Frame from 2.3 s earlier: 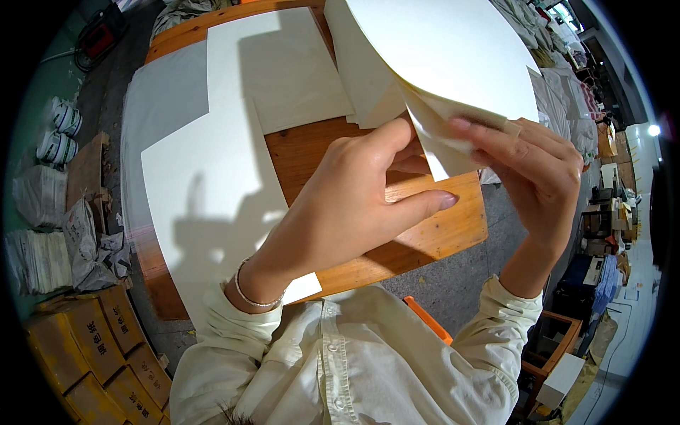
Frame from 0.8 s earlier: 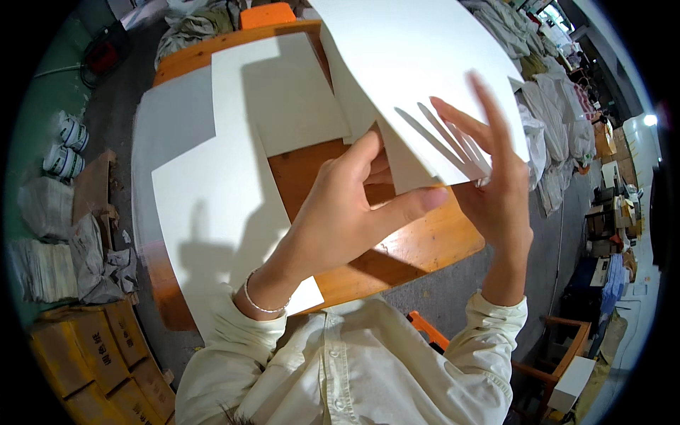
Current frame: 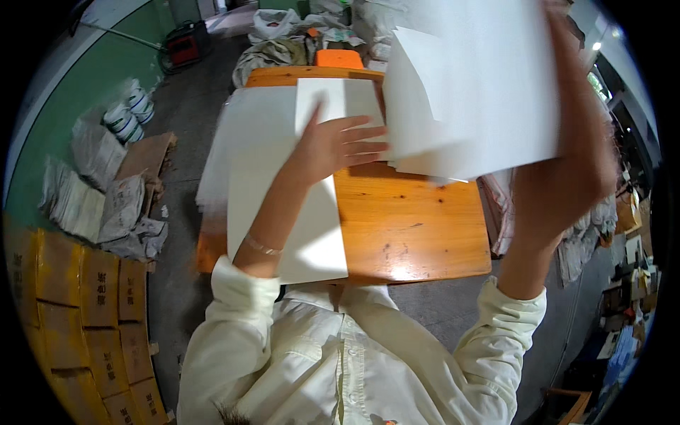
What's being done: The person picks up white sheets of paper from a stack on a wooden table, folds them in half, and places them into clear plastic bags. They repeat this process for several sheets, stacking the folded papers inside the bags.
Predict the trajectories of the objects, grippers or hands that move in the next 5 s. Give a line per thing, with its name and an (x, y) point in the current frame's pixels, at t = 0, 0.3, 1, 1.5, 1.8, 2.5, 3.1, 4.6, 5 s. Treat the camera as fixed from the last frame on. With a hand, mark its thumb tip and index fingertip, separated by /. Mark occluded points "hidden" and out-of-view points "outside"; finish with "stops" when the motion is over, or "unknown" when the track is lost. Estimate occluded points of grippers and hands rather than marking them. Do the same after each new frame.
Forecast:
sheaf of white paper: (483, 85) (292, 213) (283, 212) (286, 196) (317, 150) (310, 156) (315, 175) (328, 175) (334, 209)
left hand: (320, 96)/(364, 116) (219, 185)/(236, 183) (233, 198)/(233, 202) (242, 200)/(232, 184) (243, 201)/(231, 180) (250, 186)/(255, 178) (240, 178)/(240, 156) (265, 208)/(261, 186) (271, 219)/(269, 200)
right hand: (515, 99)/(518, 45) (283, 265)/(267, 244) (331, 183)/(335, 180) (331, 181)/(331, 171) (389, 152)/(384, 145) (371, 183)/(372, 177) (387, 184)/(387, 169) (393, 200)/(393, 184) (405, 204)/(405, 188)

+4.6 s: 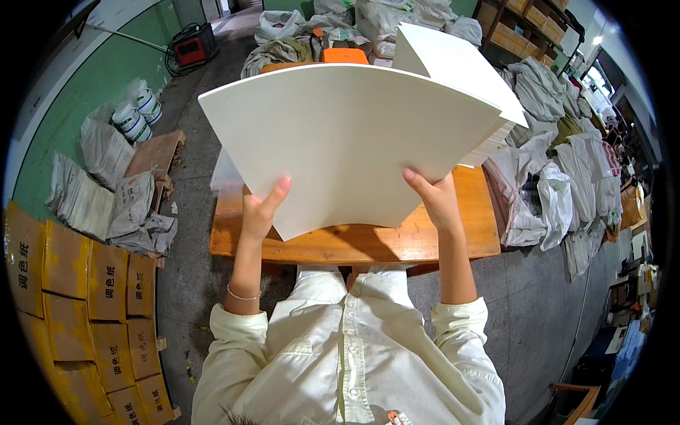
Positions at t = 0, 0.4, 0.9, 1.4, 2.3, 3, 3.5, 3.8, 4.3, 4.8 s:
sheaf of white paper: (345, 149) (351, 180) (355, 173) (371, 260) (359, 286) (362, 287) (356, 286) (363, 281) (397, 275) (401, 280)
clear plastic bag: hidden hidden hidden (265, 142) (268, 143) (269, 144) (248, 123) (232, 98) (275, 117) (271, 160)
left hand: (285, 180)/(282, 161) (291, 190)/(288, 175) (281, 198)/(281, 184) (257, 171)/(259, 151) (262, 203)/(267, 187) (251, 192)/(258, 185) (195, 84)/(189, 97) outside (234, 44)/(233, 47) (346, 92)/(361, 85)
right hand: (405, 170)/(404, 158) (416, 174)/(416, 162) (473, 158)/(535, 112) (449, 265)/(446, 262) (435, 311)/(431, 313) (438, 314)/(433, 317) (433, 309)/(428, 309) (439, 314)/(432, 310) (458, 322)/(450, 313) (460, 331)/(452, 321)

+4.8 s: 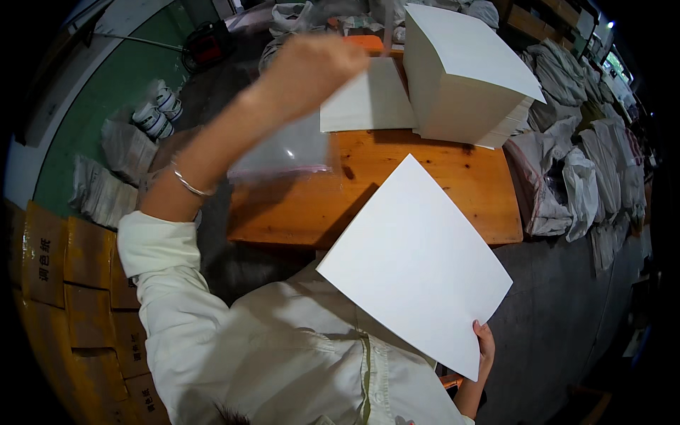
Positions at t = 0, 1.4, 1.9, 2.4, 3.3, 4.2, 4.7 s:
sheaf of white paper: (416, 266) (461, 275) (450, 273) (460, 275) (425, 286) (429, 261) (409, 247)
clear plastic bag: (271, 143) (337, 173) (341, 177) (347, 161) (375, 172) (374, 179) (374, 167)
left hand: (340, 70)/(355, 62) (368, 220)/(349, 186) (371, 162)/(346, 144) (364, 140)/(362, 137) (394, 183)/(390, 182) (341, 211)/(339, 202) (333, 214)/(321, 191)
right hand: (477, 322)/(469, 310) (522, 317)/(515, 308) (515, 313)/(507, 302) (519, 319)/(511, 312) (497, 318)/(488, 312) (470, 321)/(465, 314) (447, 313)/(440, 304)

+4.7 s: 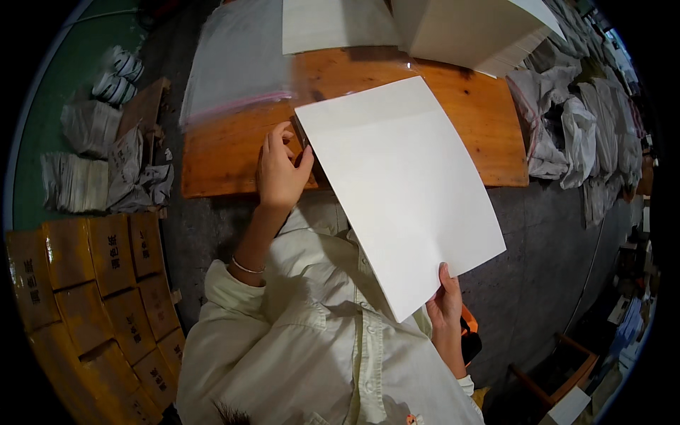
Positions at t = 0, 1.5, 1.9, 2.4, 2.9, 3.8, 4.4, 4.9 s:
sheaf of white paper: (402, 186) (368, 139) (344, 110) (334, 79) (344, 85) (338, 89) (339, 91) (333, 99)
clear plastic bag: (356, 90) (358, 116) (341, 107) (335, 86) (344, 94) (339, 98) (341, 99) (334, 108)
left hand: (307, 149)/(290, 122) (343, 187)/(349, 180) (343, 189)/(351, 178) (336, 201)/(345, 195) (326, 207)/(335, 203) (273, 193)/(291, 198) (286, 193)/(298, 202) (269, 195)/(284, 203)
right hand: (446, 266)/(438, 253) (408, 211)/(400, 197) (382, 162)/(369, 159) (361, 134)/(357, 126) (358, 146)/(345, 146) (290, 201)/(286, 194) (300, 204)/(296, 197) (432, 246)/(435, 243)

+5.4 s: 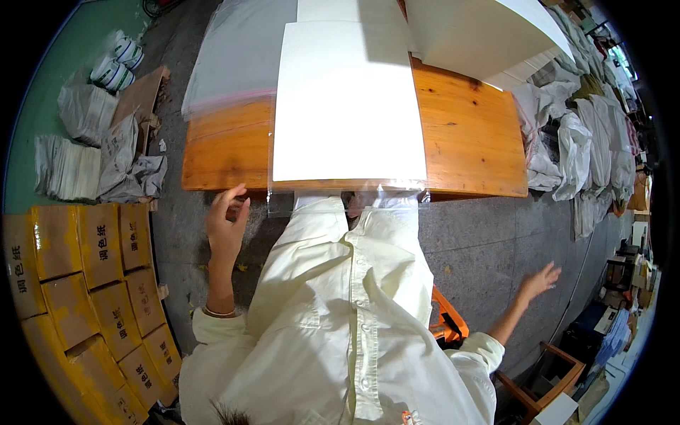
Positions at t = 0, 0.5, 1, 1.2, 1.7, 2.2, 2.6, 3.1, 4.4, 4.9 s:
sheaf of white paper: (348, 101) (352, 101) (349, 101) (349, 101) (349, 102) (349, 103) (351, 100) (350, 99) (352, 0) (356, 14)
clear plastic bag: (348, 109) (352, 107) (349, 105) (349, 103) (349, 104) (349, 105) (351, 101) (350, 100) (352, 2) (356, 15)
left hand: (250, 201)/(244, 185) (278, 200)/(282, 188) (276, 187)/(275, 182) (274, 173)/(274, 173) (278, 161)/(269, 169) (278, 160)/(272, 162) (320, 178)/(323, 162) (337, 193)/(303, 138) (278, 43)/(282, 31) (305, 37)/(308, 35)
right hand: (538, 276)/(553, 262) (431, 201)/(429, 189) (433, 185)/(433, 182) (432, 173)/(431, 172) (428, 163)/(434, 160) (429, 166)/(433, 159) (420, 172)/(413, 161) (394, 181)/(415, 151) (455, 72)/(439, 66) (460, 144)/(450, 134)

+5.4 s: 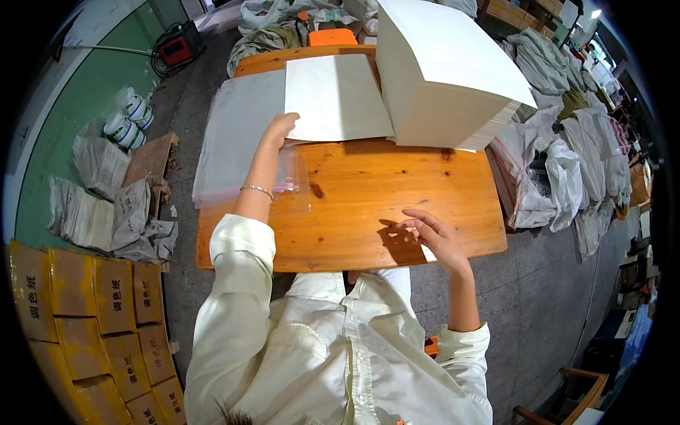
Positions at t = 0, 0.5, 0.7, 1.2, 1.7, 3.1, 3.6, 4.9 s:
sheaf of white paper: (335, 98) (336, 89) (323, 63) (331, 72) (331, 67) (329, 73) stops
clear plastic bag: (335, 98) (336, 89) (323, 63) (331, 72) (331, 67) (329, 73) stops
bagged pack of white paper: hidden (337, 94) (324, 67) (332, 75) (332, 70) hidden hidden hidden
left hand: (296, 117)/(292, 120) (296, 100)/(297, 102) (275, 74)/(274, 74) (296, 85)/(294, 82) (292, 86)/(291, 90) (299, 141)/(300, 110) (208, 235)/(225, 209) (216, 236)/(229, 224)
right hand: (416, 221)/(405, 213) (427, 237)/(414, 230) (437, 243)/(425, 236) (458, 255)/(445, 250) (467, 256)/(455, 248) (453, 74)/(454, 55) (446, 73)/(447, 48) (450, 67)/(445, 43)

